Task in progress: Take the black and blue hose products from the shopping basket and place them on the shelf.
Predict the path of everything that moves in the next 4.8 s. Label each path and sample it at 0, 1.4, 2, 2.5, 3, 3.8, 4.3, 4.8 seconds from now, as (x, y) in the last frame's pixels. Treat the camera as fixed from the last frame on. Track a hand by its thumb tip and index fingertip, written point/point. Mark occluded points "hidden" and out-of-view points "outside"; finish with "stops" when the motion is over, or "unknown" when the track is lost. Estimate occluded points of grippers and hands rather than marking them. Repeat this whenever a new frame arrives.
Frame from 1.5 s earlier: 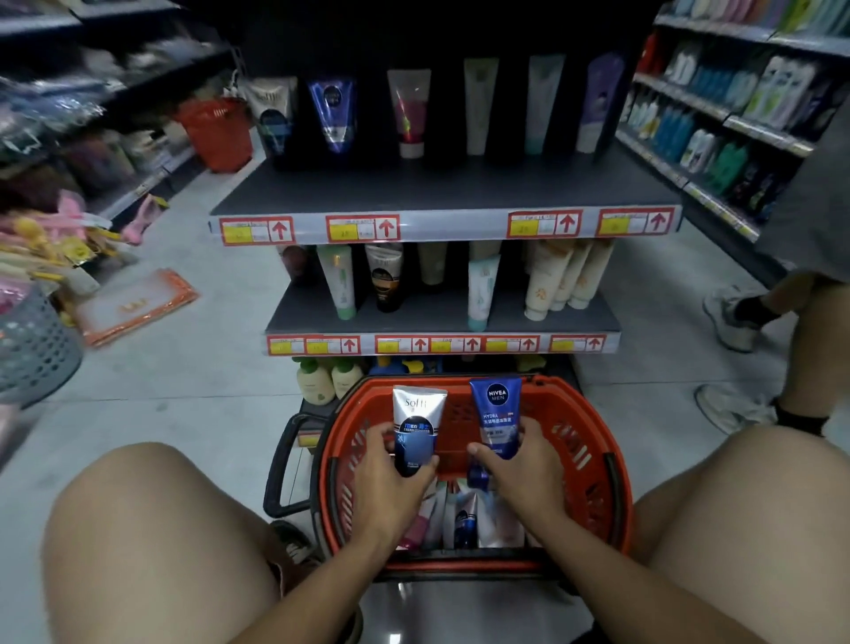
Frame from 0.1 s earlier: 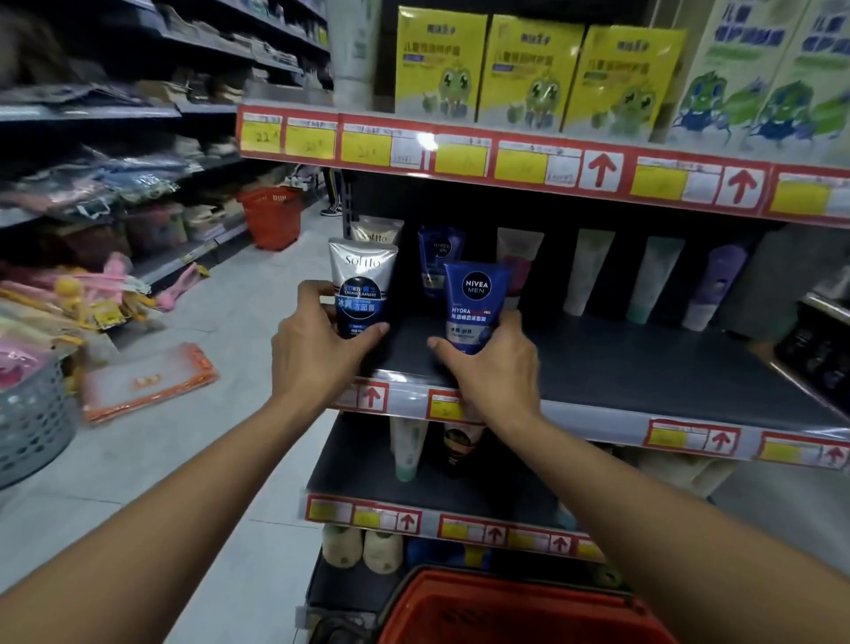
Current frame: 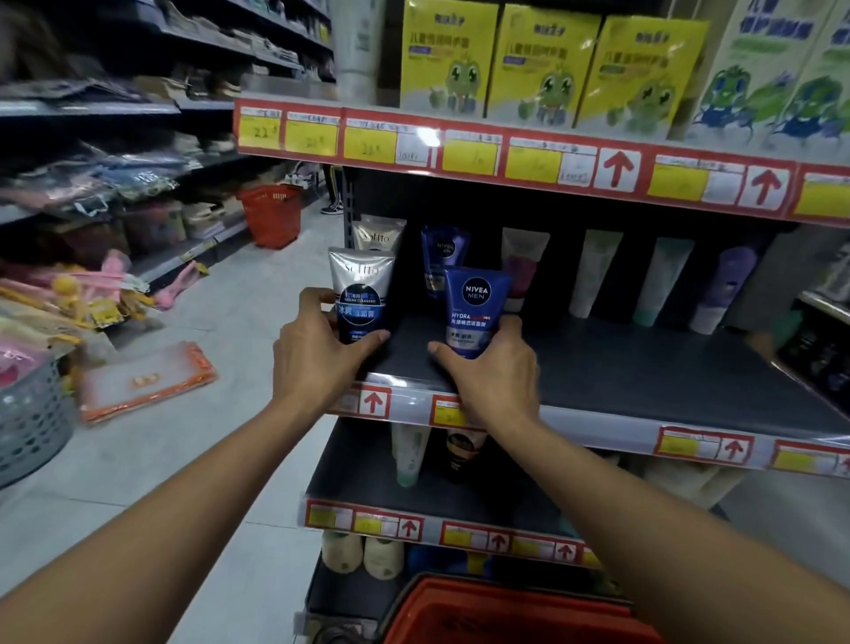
silver and black Softto tube: (360, 292) (371, 270) stops
blue Nivea Men tube: (474, 311) (443, 276) (444, 274) (443, 274) stops
left hand: (388, 326)/(331, 295) (392, 311)/(358, 307) (390, 308)/(351, 299) (388, 315)/(345, 295) (382, 339)/(353, 315) (530, 457)/(515, 423) (581, 575)/(566, 515) outside/(520, 597)
right hand: (433, 343)/(486, 332) (420, 319)/(445, 319) (420, 318)/(448, 319) (419, 322)/(446, 321) (446, 358)/(462, 321) (550, 463)/(563, 398) (588, 565)/(596, 493) outside/(572, 626)

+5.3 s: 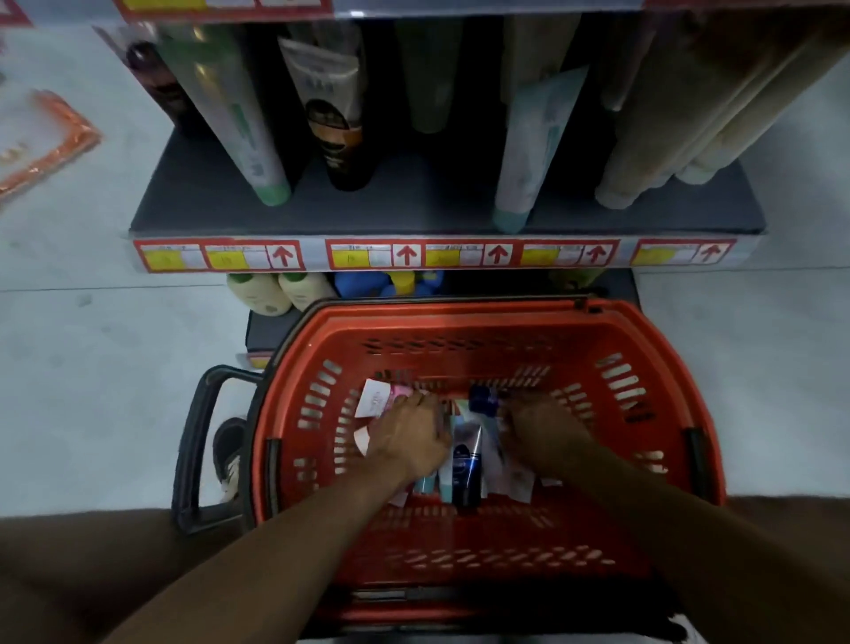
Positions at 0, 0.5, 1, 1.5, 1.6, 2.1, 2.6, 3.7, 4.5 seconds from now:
silver and black Softto tube: (466, 465) (469, 454) (467, 451) (451, 436) (449, 432) (438, 421) (417, 413) (360, 391) hidden
blue Nivea Men tube: (487, 400) (487, 400) (487, 402) (483, 405) (487, 407) (537, 400) (525, 393) (525, 359) outside
left hand: (447, 419)/(436, 415) (478, 474)/(457, 458) (482, 482)/(452, 455) (463, 469)/(436, 432) (461, 465)/(433, 429) (455, 452)/(419, 425) (446, 438)/(393, 417) (406, 423)/(327, 398) unknown
right hand: (504, 434)/(505, 414) (494, 407)/(489, 409) (485, 406)/(482, 398) (488, 378)/(493, 400) (491, 384)/(490, 398) (495, 413)/(513, 420) (489, 423)/(536, 426) (471, 402)/(554, 396) outside

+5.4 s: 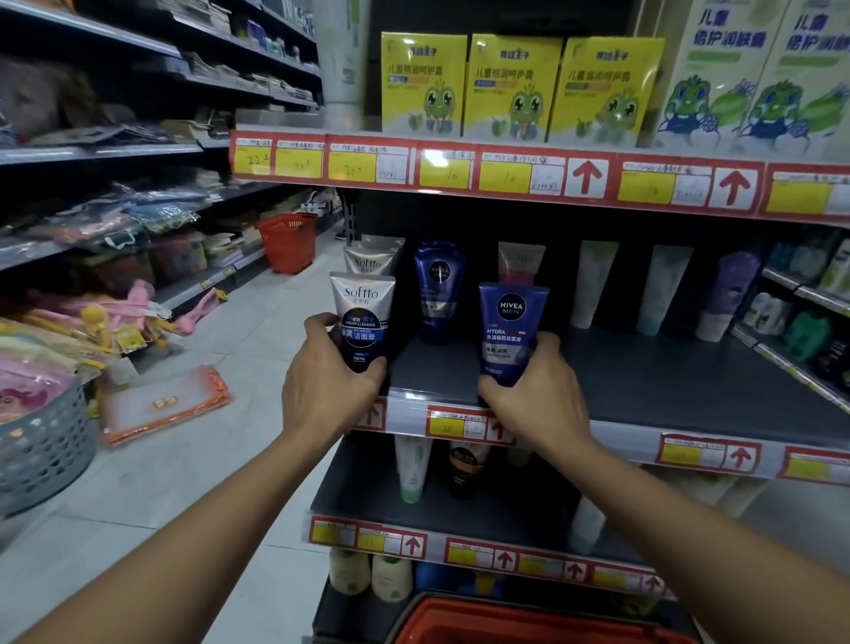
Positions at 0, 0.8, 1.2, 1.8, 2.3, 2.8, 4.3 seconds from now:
silver and black Softto tube: (361, 320) (358, 299) (358, 299) (355, 298) (354, 295) (354, 297) (359, 306)
blue Nivea Men tube: (510, 331) (435, 308) (435, 306) (433, 304) (433, 305) (433, 304) (435, 310)
left hand: (384, 355)/(332, 318) (388, 338)/(340, 316) (376, 335)/(336, 316) (372, 333)/(330, 314) (369, 331)/(330, 314) (368, 333)/(329, 313) (567, 549)/(568, 525)
right hand: (480, 378)/(521, 350) (415, 361)/(442, 333) (415, 355)/(442, 341) (418, 353)/(444, 337) (416, 350)/(445, 332) (421, 351)/(447, 340) (637, 557)/(639, 550)

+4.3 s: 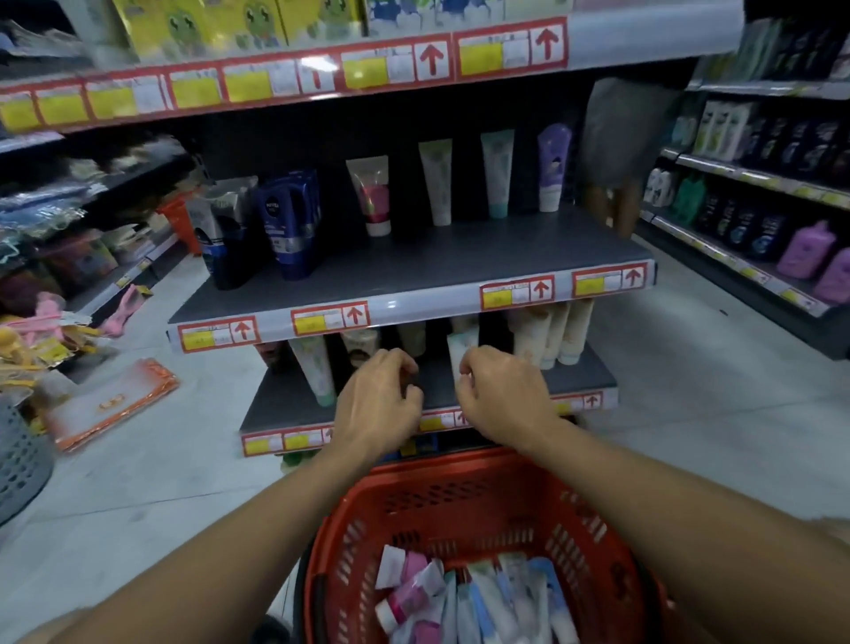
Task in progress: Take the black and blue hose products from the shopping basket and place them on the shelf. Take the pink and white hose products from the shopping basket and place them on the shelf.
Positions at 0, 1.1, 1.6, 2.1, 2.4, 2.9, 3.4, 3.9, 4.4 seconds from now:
pink Softto tube with green dot: (410, 595) (410, 595) (425, 595) (425, 586) (419, 581) (424, 555) (431, 514) (404, 476) (390, 399)
white and green tube: (518, 591) (518, 591) (516, 582) (514, 584) (518, 581) (511, 549) (508, 497) (502, 454) (500, 368)
left hand: (412, 386)/(414, 371) (428, 576)/(412, 571) (417, 606)/(405, 573) (421, 608)/(406, 585) (430, 596)/(414, 600) (428, 561)/(424, 560) (441, 558)/(428, 529) (425, 519)/(405, 488) (415, 443)/(380, 408)

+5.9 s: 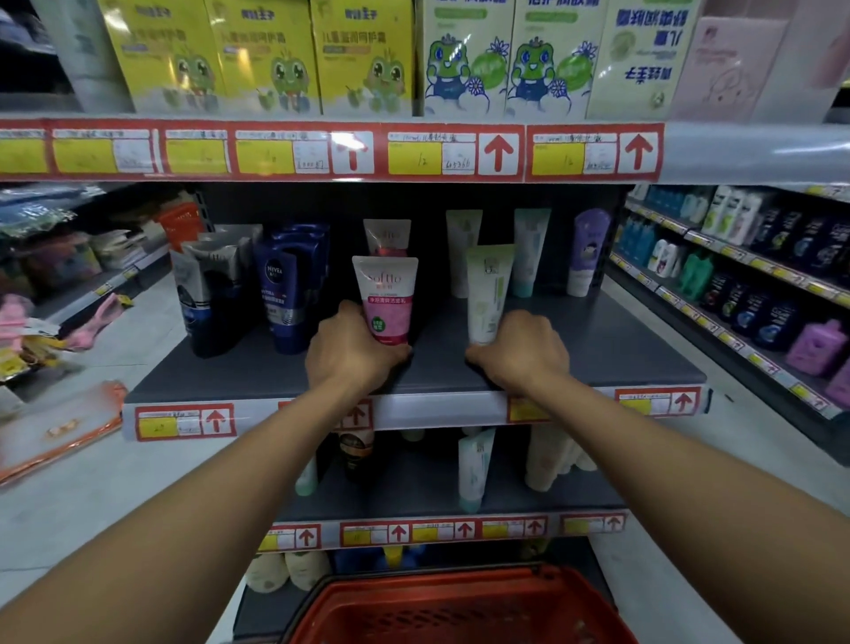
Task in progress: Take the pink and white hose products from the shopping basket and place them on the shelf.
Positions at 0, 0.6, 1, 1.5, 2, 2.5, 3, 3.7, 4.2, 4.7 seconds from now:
pink Softto tube with green dot: (386, 300) (393, 270) (391, 266) (387, 264) (385, 263) (385, 263) (385, 263) (387, 269) stops
white and green tube: (487, 293) (483, 264) (480, 260) (476, 257) (474, 256) (473, 255) (471, 256) (463, 262) stops
left hand: (414, 347)/(366, 325) (413, 314)/(379, 297) (414, 304)/(376, 290) (404, 301)/(384, 305) (403, 296)/(383, 302) (405, 295)/(381, 304) (407, 298)/(383, 305) (411, 328)/(377, 312) (403, 377)/(379, 368) (413, 530)/(404, 507)
right hand: (469, 352)/(496, 347) (447, 305)/(487, 304) (447, 302)/(477, 308) (455, 302)/(476, 309) (455, 301)/(476, 306) (455, 301)/(475, 307) (454, 302)/(473, 307) (468, 332)/(483, 324) (486, 372)/(493, 374) (474, 510)/(477, 492)

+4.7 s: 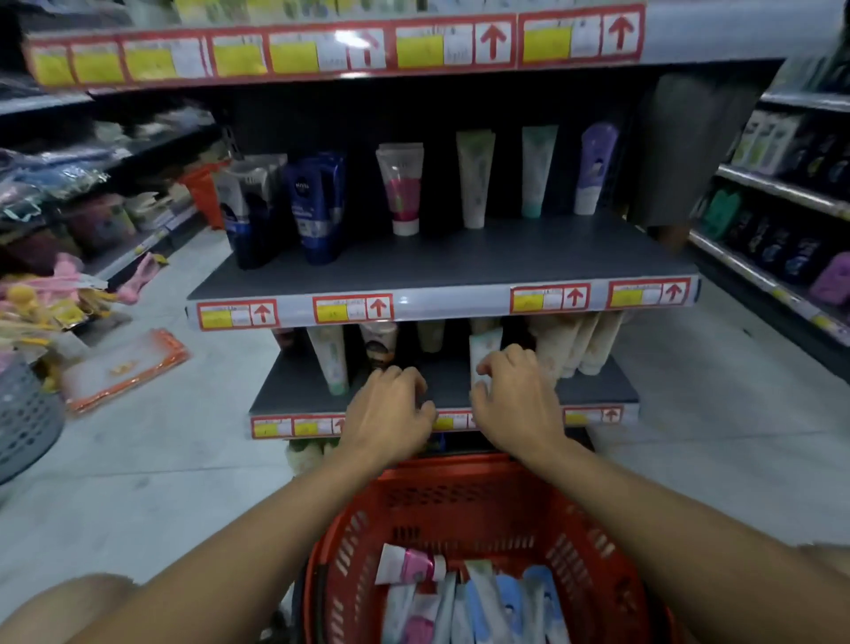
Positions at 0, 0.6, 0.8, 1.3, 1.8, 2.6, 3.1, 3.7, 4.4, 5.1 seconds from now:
pink Softto tube with blue dot: (421, 623) (421, 623) (421, 623) (423, 603) (425, 607) (438, 599) (438, 569) (433, 517) (431, 402) (424, 291)
white and green tube: (487, 600) (487, 600) (487, 600) (483, 586) (484, 587) (487, 581) (489, 554) (497, 497) (514, 384) (526, 284)
left hand: (430, 398)/(422, 385) (432, 529)/(427, 527) (423, 565)/(423, 561) (425, 607)/(404, 612) (429, 619)/(408, 629) (448, 629)/(419, 620) (459, 594)/(416, 588) (455, 546)/(414, 539) (461, 426)/(408, 418) (461, 328)/(398, 313)
right hand: (482, 383)/(485, 371) (499, 532)/(507, 542) (500, 572)/(503, 576) (488, 589)/(508, 583) (479, 620)/(500, 588) (484, 618)/(501, 583) (485, 592)/(509, 570) (489, 537)/(518, 517) (499, 427)/(533, 404) (506, 336)/(546, 306)

